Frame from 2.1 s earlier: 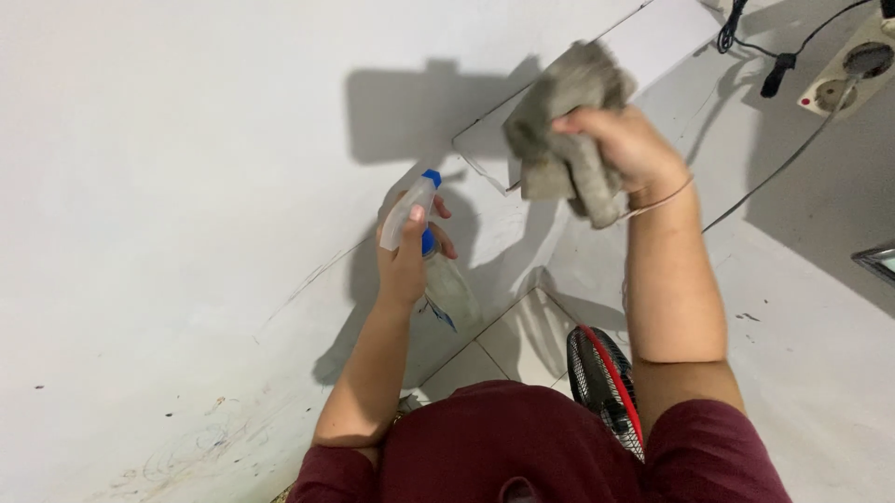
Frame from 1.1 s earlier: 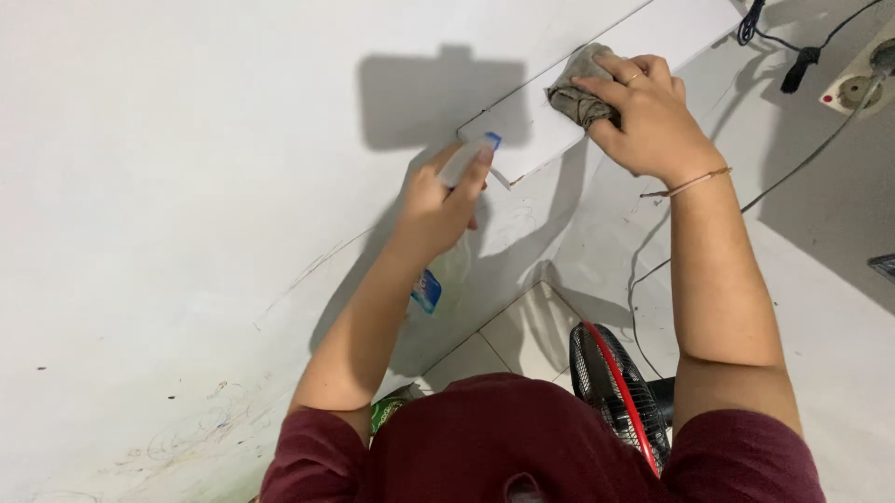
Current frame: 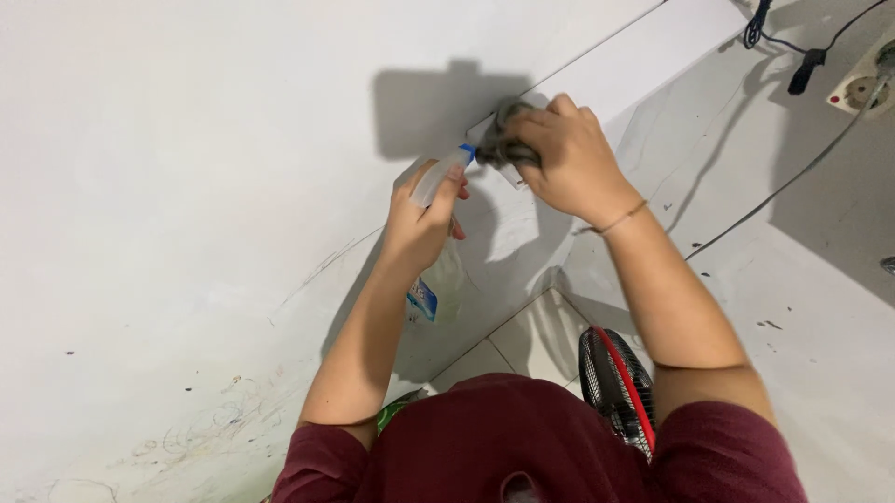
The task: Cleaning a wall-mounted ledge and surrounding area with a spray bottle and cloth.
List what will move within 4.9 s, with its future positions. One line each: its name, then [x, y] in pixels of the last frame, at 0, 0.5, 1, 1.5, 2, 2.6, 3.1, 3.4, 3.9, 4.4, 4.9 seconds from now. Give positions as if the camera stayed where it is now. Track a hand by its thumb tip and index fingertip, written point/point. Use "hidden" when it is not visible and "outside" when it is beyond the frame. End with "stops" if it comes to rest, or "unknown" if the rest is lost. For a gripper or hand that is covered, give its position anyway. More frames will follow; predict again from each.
clear spray bottle with blue nozzle: [442, 254] [441, 260] [447, 255] [433, 269] [418, 279] [416, 279] [439, 273] [431, 273] [455, 262] [441, 268] [413, 292]
gray cleaning cloth: [509, 136] [547, 106] [671, 60] [520, 150] [555, 92] [495, 126] [525, 167] [614, 171] [521, 198] [487, 166] [521, 170]
left hand: [459, 166]/[466, 192] [452, 171]/[461, 197] [454, 180]/[467, 195] [434, 191]/[451, 207] [419, 202]/[437, 215] [414, 196]/[434, 212] [441, 196]/[459, 208] [434, 197]/[450, 206] [459, 192]/[474, 205] [435, 192]/[452, 207] [400, 224]/[422, 227]
right hand: [527, 154]/[516, 133] [564, 116]/[556, 101] [681, 95]/[665, 61] [545, 176]/[540, 140] [553, 96]/[553, 80] [499, 126]/[493, 112] [492, 196]/[494, 177] [614, 198]/[579, 173] [564, 208]/[555, 169] [513, 156]/[502, 138] [514, 203]/[514, 191]

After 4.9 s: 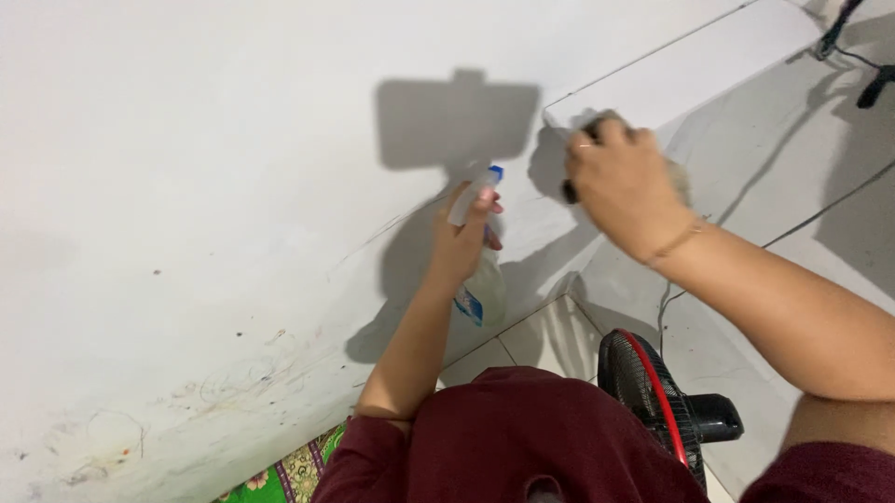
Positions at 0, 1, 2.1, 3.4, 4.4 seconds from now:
clear spray bottle with blue nozzle: [482, 260] [501, 255] [519, 230] [508, 229] [517, 231]
gray cleaning cloth: [604, 151] [629, 111] [643, 97] [665, 66] [671, 77]
left hand: [481, 191]/[496, 199] [526, 191]/[534, 199] [533, 167]/[542, 173] [517, 165]/[524, 175] [548, 151]/[542, 186]
right hand: [593, 182]/[593, 171] [645, 124]/[630, 100] [645, 110]/[614, 101] [674, 71]/[681, 62] [683, 75]/[666, 58]

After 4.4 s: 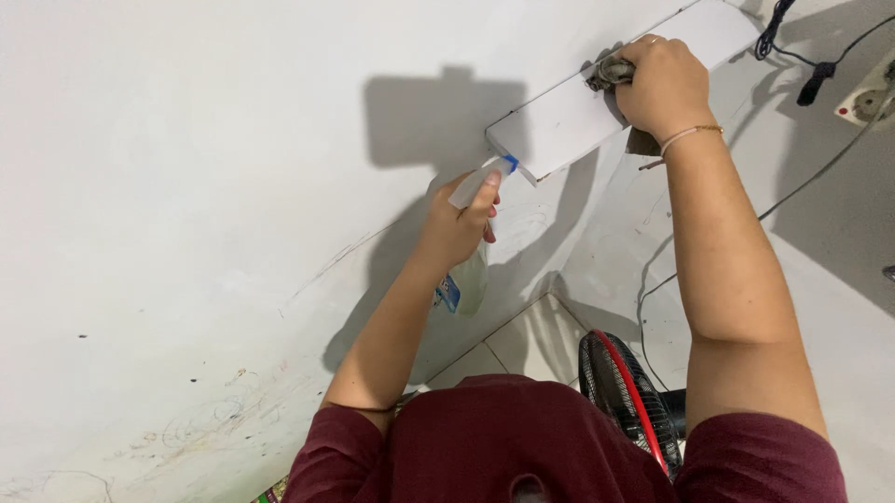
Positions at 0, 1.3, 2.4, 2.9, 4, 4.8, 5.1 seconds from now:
clear spray bottle with blue nozzle: [471, 254] [473, 251] [495, 254] [520, 252] [520, 240] [533, 118] [523, 125]
gray cleaning cloth: [620, 84] [548, 139] [696, 68] [602, 136] [680, 8] outside outside
left hand: [495, 173]/[495, 206] [481, 180]/[494, 194] [500, 190]/[512, 200] [533, 188]/[539, 195] [538, 153]/[549, 178] outside outside/[554, 1]
right hand: [631, 82]/[613, 65] [570, 145]/[550, 130] [700, 91]/[694, 55] [612, 163]/[600, 146] [687, 18]/[688, 5] outside outside

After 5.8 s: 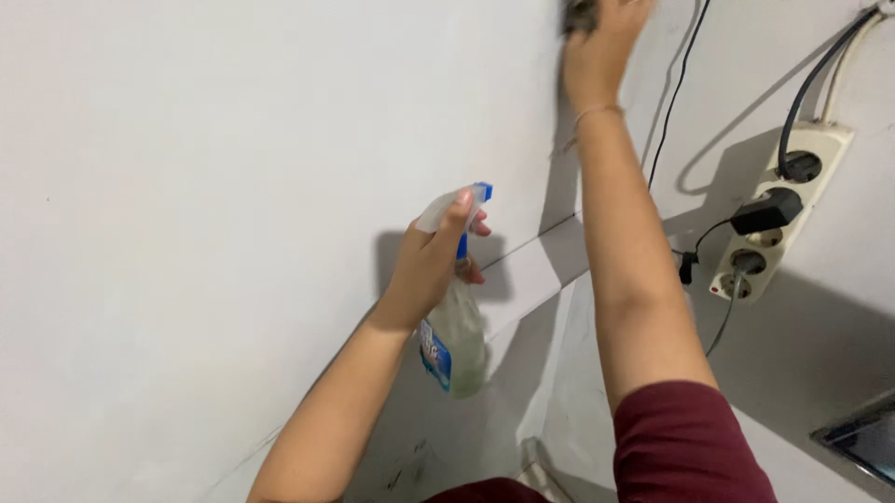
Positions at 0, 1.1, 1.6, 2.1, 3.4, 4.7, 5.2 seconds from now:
clear spray bottle with blue nozzle: [456, 299] [444, 333] [432, 335] [514, 286] [466, 377] [576, 338] [571, 406]
gray cleaning cloth: [582, 15] [624, 143] [497, 116] [706, 32] [664, 221] [673, 323] [655, 387]
left hand: [463, 196]/[484, 221] [446, 230]/[474, 258] [430, 240]/[459, 253] [532, 172]/[546, 193] [488, 286]/[518, 308] [622, 233]/[651, 245] [639, 289]/[641, 318]
right hand: [573, 43]/outside [627, 127]/[635, 118] [519, 130]/[506, 89] [667, 9]/[655, 14] [632, 204]/[626, 181] [685, 318]/[668, 274] [669, 362]/[679, 342]

